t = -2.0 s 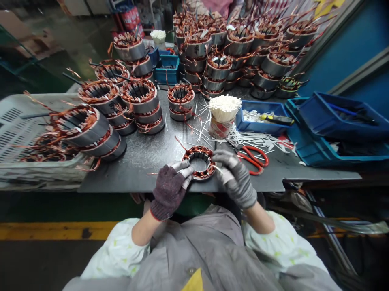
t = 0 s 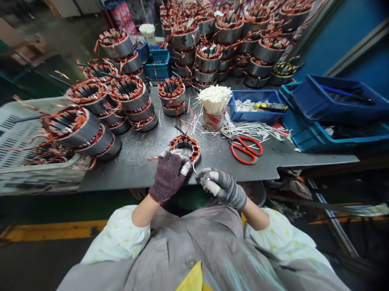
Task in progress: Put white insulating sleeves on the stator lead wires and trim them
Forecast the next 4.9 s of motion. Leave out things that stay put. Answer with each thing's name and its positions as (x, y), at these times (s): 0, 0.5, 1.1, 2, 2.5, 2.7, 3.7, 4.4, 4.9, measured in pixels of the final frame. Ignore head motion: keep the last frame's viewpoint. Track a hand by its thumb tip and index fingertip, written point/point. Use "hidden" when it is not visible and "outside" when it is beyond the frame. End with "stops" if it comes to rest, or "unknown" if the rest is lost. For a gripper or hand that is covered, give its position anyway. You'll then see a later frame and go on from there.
thin white sleeve: (194, 169) (187, 150) (195, 167) (209, 170) hidden hidden hidden hidden hidden
thin white sleeve: hidden hidden hidden hidden hidden hidden hidden (197, 170) (188, 154)
left hand: (188, 164)/(188, 161) (187, 161)/(187, 157) (192, 160)/(192, 155) (192, 162)/(193, 157) (190, 164)/(188, 160) (170, 168)/(176, 158) (185, 171)/(190, 166) (184, 164)/(186, 159) (185, 161)/(183, 150)
right hand: (208, 184)/(203, 189) (199, 171)/(197, 171) (201, 165)/(203, 168) (223, 145)/(212, 142) (190, 151)/(187, 152) (191, 161)/(184, 153) (222, 99)/(224, 100) (214, 192)/(209, 196) (196, 169)/(191, 170)

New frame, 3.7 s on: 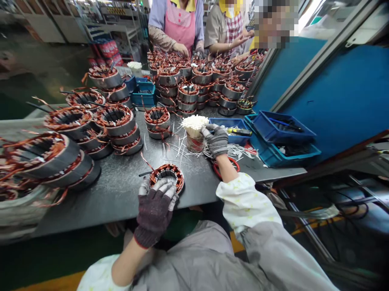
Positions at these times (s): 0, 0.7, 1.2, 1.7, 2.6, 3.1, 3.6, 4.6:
copper-wound stator: (167, 181) (168, 174) (168, 175) (168, 175) (167, 175) (177, 182) (176, 179) (174, 178)
red-handled scissors: (224, 167) (224, 167) (224, 167) (224, 167) (224, 167) (224, 167) (222, 166) (210, 182)
thin white sleeve: hidden (185, 194) (176, 178) (179, 184) (177, 178) (198, 169) hidden hidden
left hand: (174, 196)/(178, 191) (172, 188)/(174, 182) (173, 185)/(171, 174) (176, 187)/(177, 180) (171, 188)/(173, 183) (180, 199)/(181, 196) (171, 192)/(170, 184) (174, 189)/(175, 186)
right hand: (203, 128)/(205, 128) (203, 216)/(199, 221) (184, 193)/(180, 194) (181, 185)/(181, 186) (180, 180)/(179, 187) (185, 177)/(180, 183) (223, 170)/(227, 166) (201, 186)/(208, 177)

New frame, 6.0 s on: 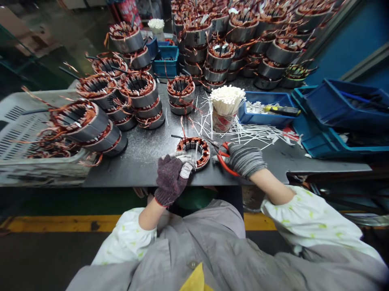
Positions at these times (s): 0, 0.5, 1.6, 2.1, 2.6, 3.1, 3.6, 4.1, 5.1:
copper-wound stator: (193, 154) (193, 154) (116, 64) (127, 69) stops
copper-wound stator: (181, 88) (181, 88) (181, 88) (177, 87) (188, 147) (193, 153) (191, 155) (192, 155) (191, 148)
red-handled scissors: (224, 156) (226, 169) (262, 144) stops
left hand: (187, 164)/(191, 162) (179, 162)/(188, 160) (142, 84)/(130, 76) (193, 94)/(185, 93) (198, 158)/(190, 157) (181, 179)/(196, 170) (174, 146)/(180, 147) (164, 177)/(161, 164) (189, 161)/(197, 155)
right hand: (219, 157)/(229, 152) (220, 176)/(231, 165) (217, 163)/(213, 156) (218, 161)/(214, 155) (212, 164)/(210, 152) (232, 143)/(228, 137) (198, 166)/(193, 161) (198, 166)/(192, 161) (241, 100)/(240, 102)

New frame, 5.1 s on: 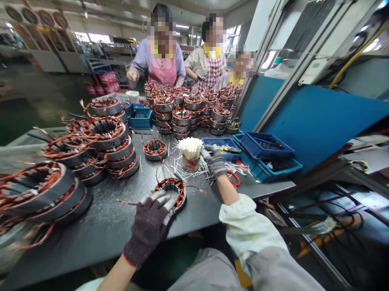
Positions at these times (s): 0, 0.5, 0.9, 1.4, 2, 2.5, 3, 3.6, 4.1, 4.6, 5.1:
copper-wound stator: (169, 195) (171, 195) (172, 195) (171, 196) (170, 196) (170, 197) (179, 202) (174, 202) (175, 203) (175, 200) (170, 198)
thin white sleeve: hidden (192, 181) (192, 213) (183, 204) (180, 202) (176, 201) (185, 202) (190, 189) (199, 185) stops
left hand: (167, 209)/(175, 200) (174, 210)/(179, 199) (176, 210)/(177, 201) (178, 203)/(178, 199) (180, 209)/(181, 201) (176, 210)/(176, 203) (181, 221)/(183, 212) (181, 215)/(176, 213) (172, 224)/(180, 216) (170, 226)/(179, 214) (170, 217)/(179, 206)
right hand: (203, 149)/(203, 149) (210, 197)/(205, 198) (201, 228)/(194, 235) (186, 206)/(189, 208) (182, 207)/(184, 209) (184, 204)/(181, 209) (194, 187)/(188, 190) (183, 201)/(182, 206) (201, 203)/(200, 203) (183, 221)/(176, 217) (204, 141)/(205, 144)

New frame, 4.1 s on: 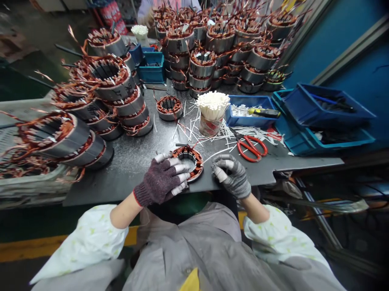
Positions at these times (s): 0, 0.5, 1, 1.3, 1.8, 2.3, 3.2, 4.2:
copper-wound stator: (187, 164) (187, 162) (182, 159) (183, 156) stops
thin white sleeve: hidden hidden hidden (213, 136) (195, 175) (193, 167) (192, 163) (203, 167)
left hand: (183, 183)/(192, 177) (181, 184)/(190, 175) (182, 176)/(191, 168) (183, 173)/(190, 164) (185, 171)/(189, 164) (188, 169)/(190, 166) (189, 172)/(191, 164) (168, 171)/(176, 165)
right hand: (216, 168)/(214, 168) (195, 181)/(187, 177) (229, 93)/(229, 99) (230, 155)/(227, 157) (205, 190)/(200, 196) (197, 171)/(199, 172) (192, 169)/(193, 171) (184, 170)/(179, 165)

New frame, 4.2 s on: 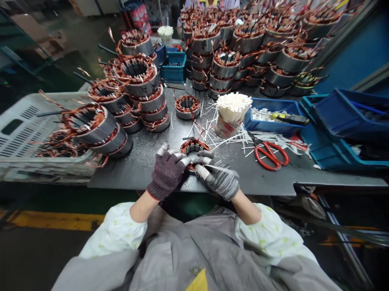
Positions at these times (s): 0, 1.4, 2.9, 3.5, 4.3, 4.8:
thin white sleeve: hidden (220, 179) (204, 171) (204, 166) (220, 159) (233, 154)
left hand: (182, 168)/(190, 162) (197, 171)/(201, 163) (197, 172)/(200, 165) (199, 174)/(201, 166) (195, 173)/(199, 171) (202, 171)/(200, 172)
right hand: (198, 168)/(193, 163) (240, 190)/(235, 188) (208, 171)/(206, 171) (205, 170)/(202, 169) unknown

